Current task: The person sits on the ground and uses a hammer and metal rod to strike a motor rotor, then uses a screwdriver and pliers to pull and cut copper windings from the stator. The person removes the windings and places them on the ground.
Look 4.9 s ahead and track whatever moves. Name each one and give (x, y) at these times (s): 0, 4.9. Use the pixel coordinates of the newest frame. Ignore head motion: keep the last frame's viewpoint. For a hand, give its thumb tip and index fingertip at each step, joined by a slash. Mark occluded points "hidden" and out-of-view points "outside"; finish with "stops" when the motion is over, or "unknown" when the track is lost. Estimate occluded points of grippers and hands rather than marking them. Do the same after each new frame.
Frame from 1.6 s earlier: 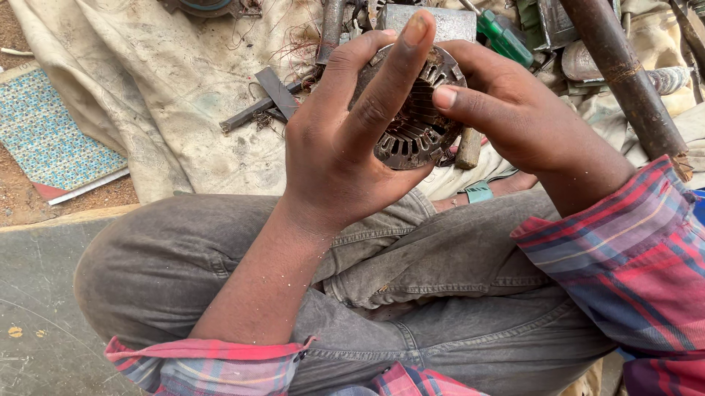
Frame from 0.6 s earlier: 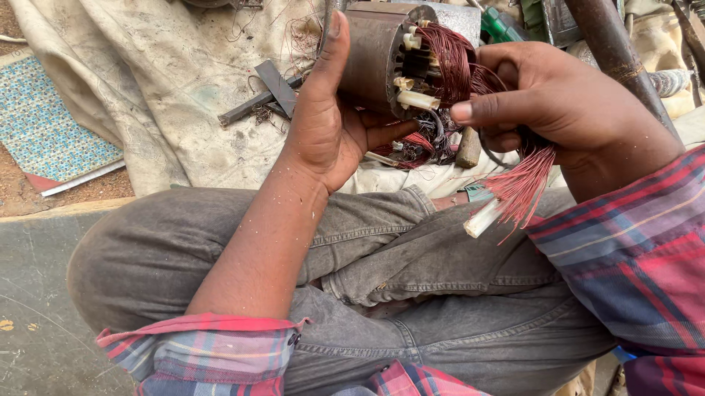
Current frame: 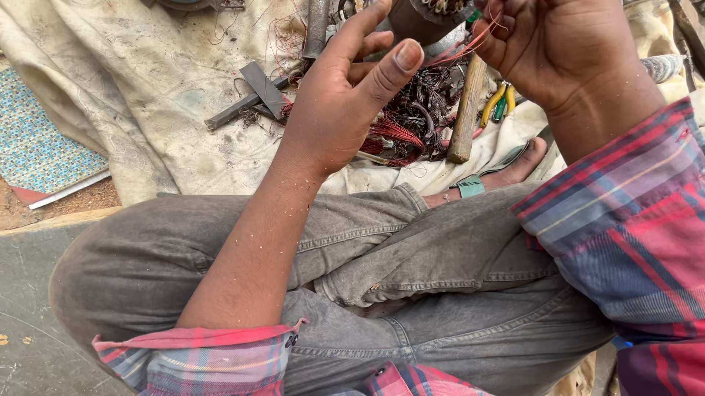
yellow-handled pliers: (501, 93) (588, 43)
left hand: (399, 67)/(380, 3) (501, 74)/(473, 101)
right hand: outside (566, 50)/(574, 48)

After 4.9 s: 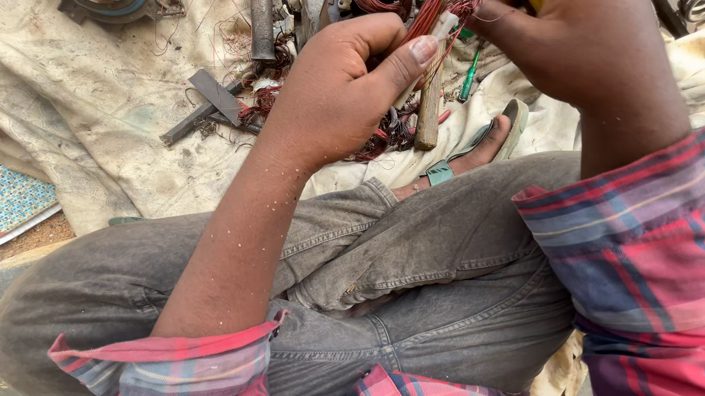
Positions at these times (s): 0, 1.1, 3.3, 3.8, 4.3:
yellow-handled pliers: (533, 6) (487, 96) (533, 37) (530, 148) (674, 9)
small white insulation strip: hidden (458, 31) (457, 85) (499, 193) hidden
left hand: (432, 47)/(412, 80) (379, 10)/(373, 52) (442, 14)/(424, 6) (444, 3)/(419, 13) (445, 10)/outside
right hand: (506, 15)/(518, 12) (484, 125)/(465, 141) (489, 92)/(484, 75) (507, 214)/(520, 193) (561, 85)/(618, 56)

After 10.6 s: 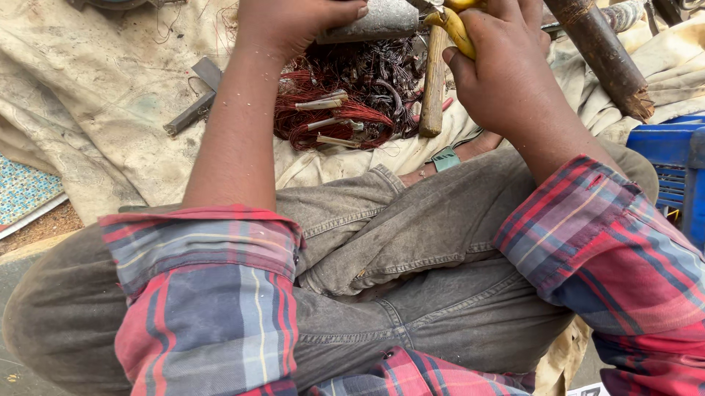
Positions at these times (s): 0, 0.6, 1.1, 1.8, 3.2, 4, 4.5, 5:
cylindrical motor stator: hidden hidden hidden (336, 29) (279, 72) (258, 74) (278, 85) (262, 79)
yellow-handled pliers: (443, 15) (435, 30) (413, 28) (440, 79) (368, 139) (365, 115) (371, 122) (373, 117)
bundle of copper windings: hidden hidden hidden hidden (368, 18) (363, 9) (399, 31) (376, 15)
left hand: (359, 16)/(332, 5) (357, 32)/(333, 15) (360, 25)/(347, 14) (360, 57)/(336, 21) (233, 83)/(271, 33) (196, 86)/(238, 20) (249, 99)/(228, 23) (252, 94)/(214, 30)
right hand: (451, 57)/(456, 30) (436, 56)/(441, 19) (408, 64)/(432, 39) (460, 90)/(434, 113) (400, 133)/(404, 207) (350, 148)/(355, 124) (344, 146)/(354, 131) (359, 152)/(370, 125)

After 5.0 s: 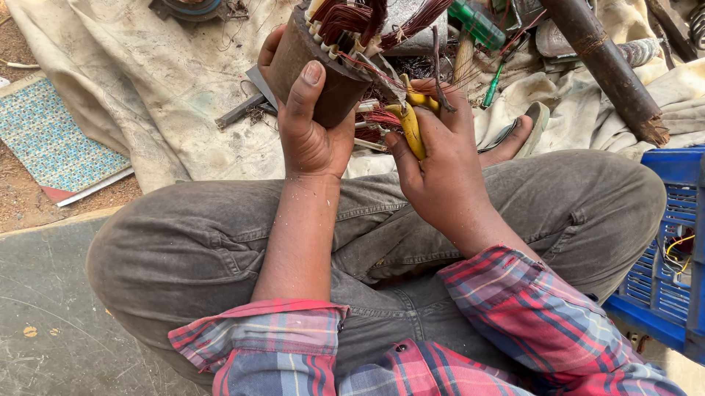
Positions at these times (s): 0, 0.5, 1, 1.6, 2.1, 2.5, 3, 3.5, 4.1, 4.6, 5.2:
cylindrical motor stator: (319, 68) (319, 66) (331, 65) (350, 79) (325, 73) (328, 71) (348, 89) (332, 74) (335, 71) (340, 78) (335, 79)
yellow-handled pliers: (405, 108) (416, 107) (419, 119) (461, 128) (421, 120) (425, 118) (409, 143) (438, 119) (431, 115) (413, 133) (430, 119)
bundle of copper windings: (416, 22) (415, 26) (409, 35) (436, 46) (402, 34) (407, 36) (447, 69) (410, 36) (400, 40) (422, 56) (418, 47)
left hand: (314, 76)/(286, 30) (323, 76)/(284, 27) (332, 77)/(299, 29) (308, 76)/(338, 38) (299, 77)/(291, 30) (339, 82)/(298, 39) (319, 87)/(333, 39) (319, 79)/(299, 34) (345, 79)/(306, 37) (320, 81)/(324, 35) (306, 86)/(300, 33)
right hand: (391, 137)/(402, 115) (409, 135)/(425, 115) (420, 132)/(402, 137) (454, 150)/(489, 153) (423, 153)/(426, 137) (413, 144)/(434, 136) (439, 154)/(416, 195) (431, 150)/(438, 135) (415, 137)/(435, 130) (448, 133)/(441, 187) (421, 155)/(416, 146)

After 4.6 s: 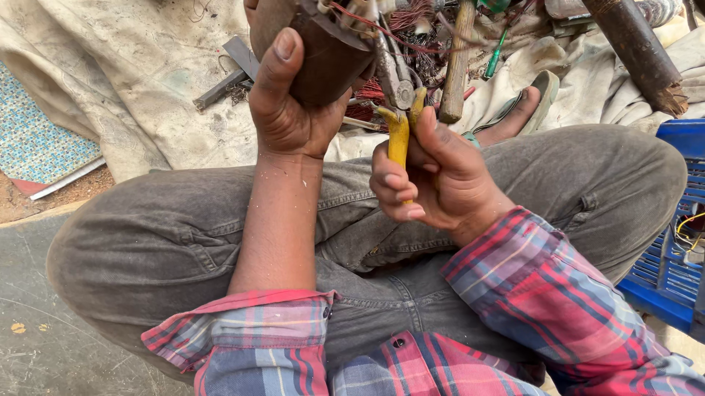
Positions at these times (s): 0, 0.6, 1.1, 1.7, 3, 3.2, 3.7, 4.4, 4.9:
cylindrical motor stator: (314, 46) (309, 48) (307, 47) (303, 51) (298, 59) (312, 58) (327, 44) (318, 62) (297, 49)
yellow-handled pliers: (401, 110) (420, 92) (412, 97) (391, 86) (425, 59) (422, 48) (412, 87) (512, 58) (470, 32)
bundle of copper windings: (410, 15) (405, 4) (408, 5) (439, 21) (432, 31) (447, 34) outside outside outside
left hand: (288, 50)/outside (272, 56)/outside (282, 51)/outside (252, 53)/outside (224, 51)/outside (242, 48)/(312, 5) (301, 51)/outside (264, 49)/(304, 17) (309, 31)/(259, 36)
right hand: (442, 108)/(433, 172) (411, 135)/(406, 124) (409, 137)/(397, 119) (375, 113)/(378, 91) (411, 78)/(422, 20) (404, 76)/(428, 25) (452, 88)/(428, 160) (560, 72)/(529, 143) (501, 40)/(470, 94)

